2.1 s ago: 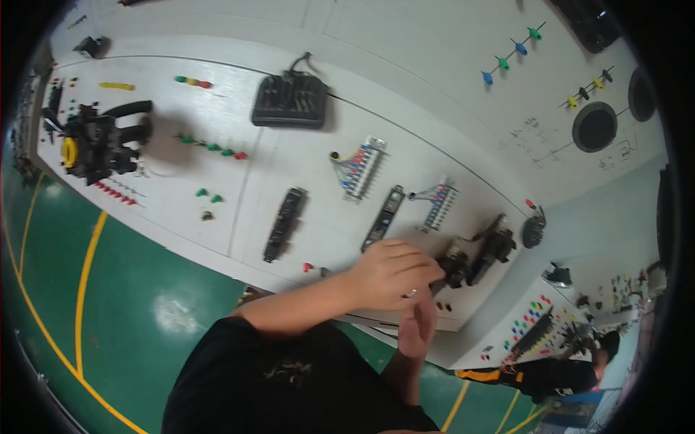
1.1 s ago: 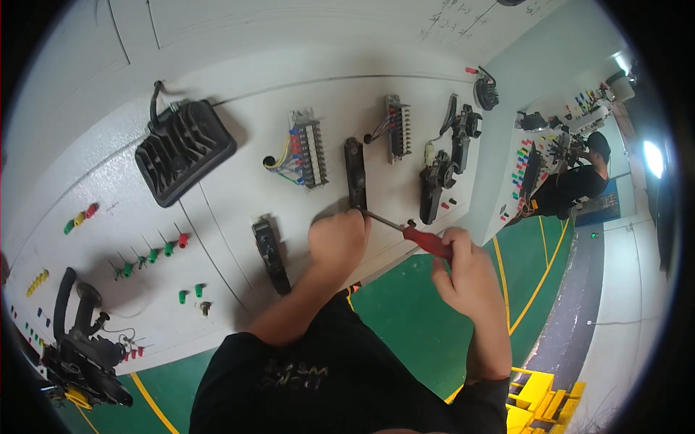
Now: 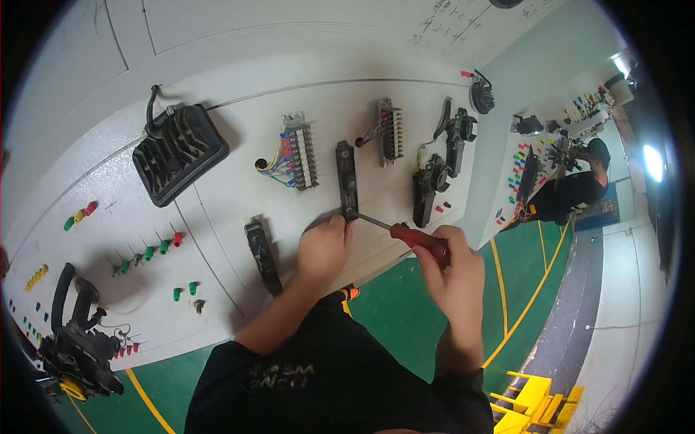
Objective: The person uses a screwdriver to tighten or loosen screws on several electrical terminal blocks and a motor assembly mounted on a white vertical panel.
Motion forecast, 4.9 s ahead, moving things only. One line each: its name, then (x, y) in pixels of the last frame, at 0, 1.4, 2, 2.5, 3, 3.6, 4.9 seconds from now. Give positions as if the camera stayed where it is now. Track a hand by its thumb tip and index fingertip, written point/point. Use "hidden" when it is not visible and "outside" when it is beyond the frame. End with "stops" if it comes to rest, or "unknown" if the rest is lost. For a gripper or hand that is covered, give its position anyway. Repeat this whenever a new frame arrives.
red-handled screwdriver: (403, 232) (401, 236) (391, 241) (401, 246) (391, 238) (397, 238) (402, 230)
left hand: (353, 224)/(340, 230) (349, 227)/(341, 229) (346, 230)/(338, 230) (350, 234)/(343, 232) (351, 235)/(341, 234) (351, 238)/(342, 238) (358, 349)/(352, 344)
right hand: (421, 251)/(438, 236) (407, 255)/(434, 241) (400, 258)/(423, 242) (400, 265)/(422, 248) (401, 263)/(413, 234) (408, 256)/(421, 232) (394, 250)/(415, 218)

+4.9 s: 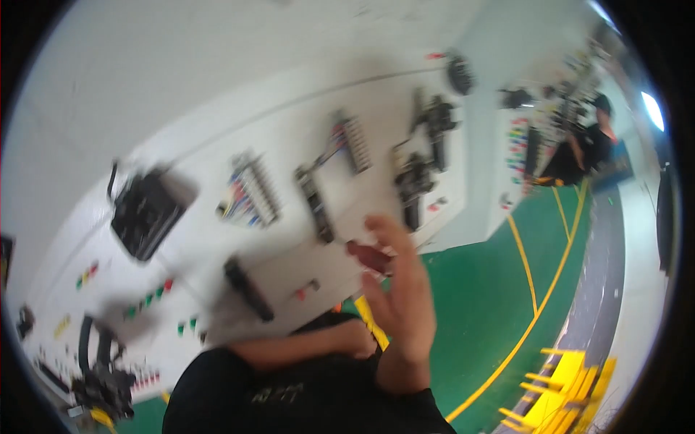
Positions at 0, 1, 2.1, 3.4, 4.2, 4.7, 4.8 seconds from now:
red-handled screwdriver: (359, 252) (344, 261) (368, 260) (397, 265) (396, 257) (358, 190) (355, 190)
left hand: (368, 355)/(361, 351) (364, 319)/(360, 317) (359, 320)/(355, 319) (354, 319)/(352, 319) (357, 317)/(355, 316) stops
right hand: (356, 272)/(370, 237) (376, 320)/(373, 296) (373, 287)/(383, 258) (422, 278)/(417, 257) (458, 271)/(414, 235) (390, 193)/(383, 177) (378, 194)/(380, 177)

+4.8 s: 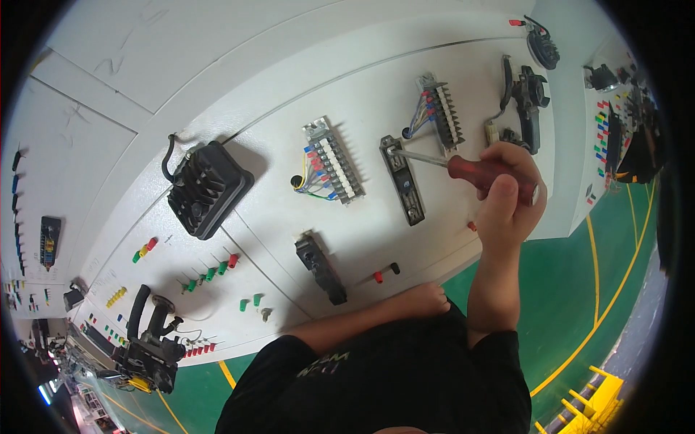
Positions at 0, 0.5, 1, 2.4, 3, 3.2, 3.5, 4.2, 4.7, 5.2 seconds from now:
red-handled screwdriver: (462, 167) (445, 168) (446, 167) (438, 184) (426, 171) (428, 173) (474, 194) (510, 220) (557, 264) (523, 244)
right hand: (491, 175)/(488, 155) (444, 171)/(468, 171) (445, 156)/(474, 124) (502, 221)/(456, 220) (477, 231)/(483, 237) (483, 214)/(481, 230) (565, 231)/(541, 249) (579, 216)/(572, 234) (596, 287)/(578, 296) (582, 250)/(565, 263)

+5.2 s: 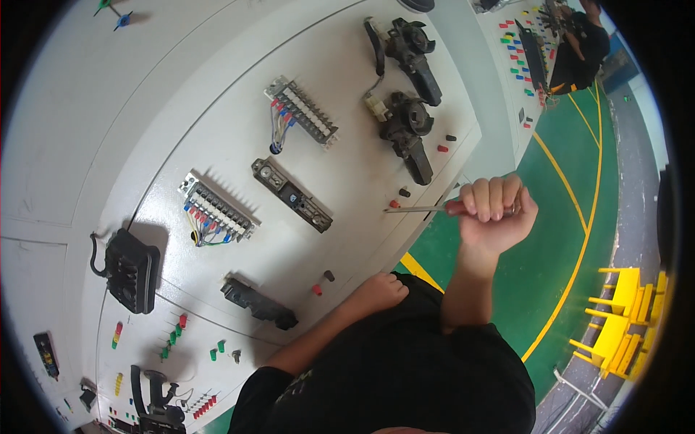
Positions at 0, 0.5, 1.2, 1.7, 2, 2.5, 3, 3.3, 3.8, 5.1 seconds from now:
red-handled screwdriver: (453, 207) (371, 229) (339, 283) (352, 247) (369, 239) (353, 245) (335, 248) (322, 243) (344, 243) (379, 233)
left hand: (397, 294)/(394, 294) (403, 292)/(399, 292) (407, 289)/(403, 291) (408, 286)/(404, 288) (404, 291)/(401, 291) (405, 290)/(400, 291) (408, 288)/(403, 288) (410, 288)/(405, 288) (408, 290)/(404, 290) (403, 289)/(400, 290)
right hand: (527, 189)/(511, 210) (474, 239)/(437, 254) (348, 358)/(356, 341) (404, 311)/(394, 284) (402, 258)/(397, 216) (379, 279)/(382, 246) (357, 274)/(363, 241) (346, 271)/(358, 247) (381, 264)/(377, 228) (407, 268)/(401, 230)

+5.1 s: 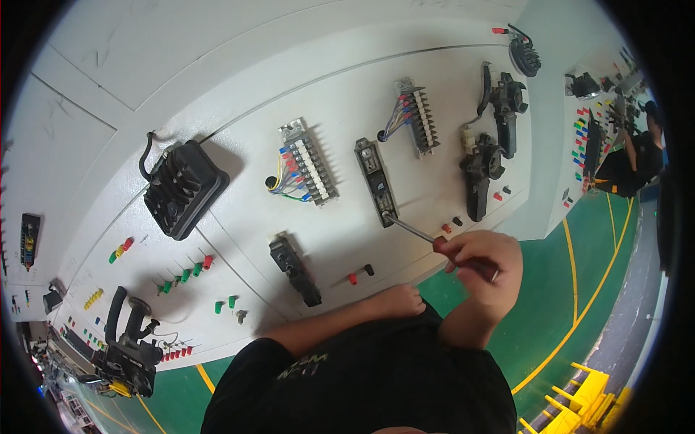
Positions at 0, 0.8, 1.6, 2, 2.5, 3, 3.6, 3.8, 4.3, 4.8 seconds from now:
red-handled screwdriver: (443, 245) (405, 243) (401, 237) (406, 234) (381, 253) (369, 237) (312, 242) (327, 240) (331, 232) (355, 242)
left hand: (413, 308)/(410, 307) (417, 306)/(414, 306) (420, 307)/(416, 306) (420, 308)/(416, 306) (426, 305)/(420, 305) (427, 304)/(421, 304) (429, 304)/(424, 303) (429, 304)/(425, 304) (432, 307)/(428, 307) (434, 306)/(429, 308)
right hand: (456, 282)/(462, 248) (421, 285)/(430, 257) (428, 274)/(433, 242) (430, 267)/(435, 245) (392, 285)/(410, 276) (374, 258)/(396, 260) (376, 313)/(359, 307) (387, 329)/(390, 310) (355, 317)/(375, 312) (450, 327)/(424, 289)

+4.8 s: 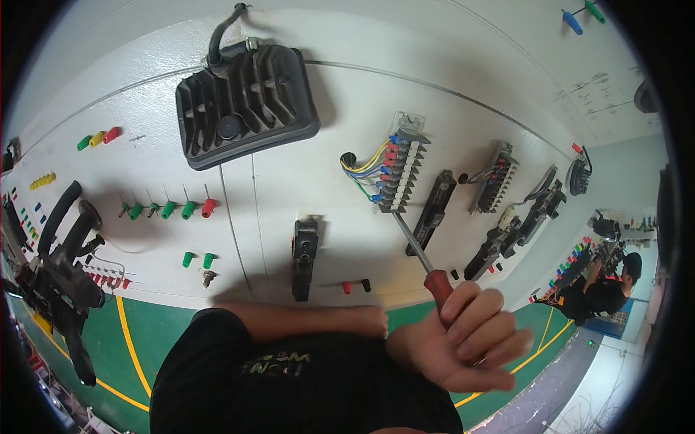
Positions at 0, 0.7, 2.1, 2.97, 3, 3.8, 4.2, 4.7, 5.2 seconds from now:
red-handled screwdriver: (438, 283) (434, 285) (442, 281) (447, 280) (450, 277) (447, 280) (448, 280) (445, 279) (444, 267)
right hand: (507, 387)/(486, 351) (418, 388)/(449, 359) (457, 366)/(480, 356) (451, 357)/(482, 354) (458, 347)/(484, 351) (458, 360)/(486, 353) (463, 348)/(500, 342) (474, 383)/(498, 321) (446, 374)/(489, 317)

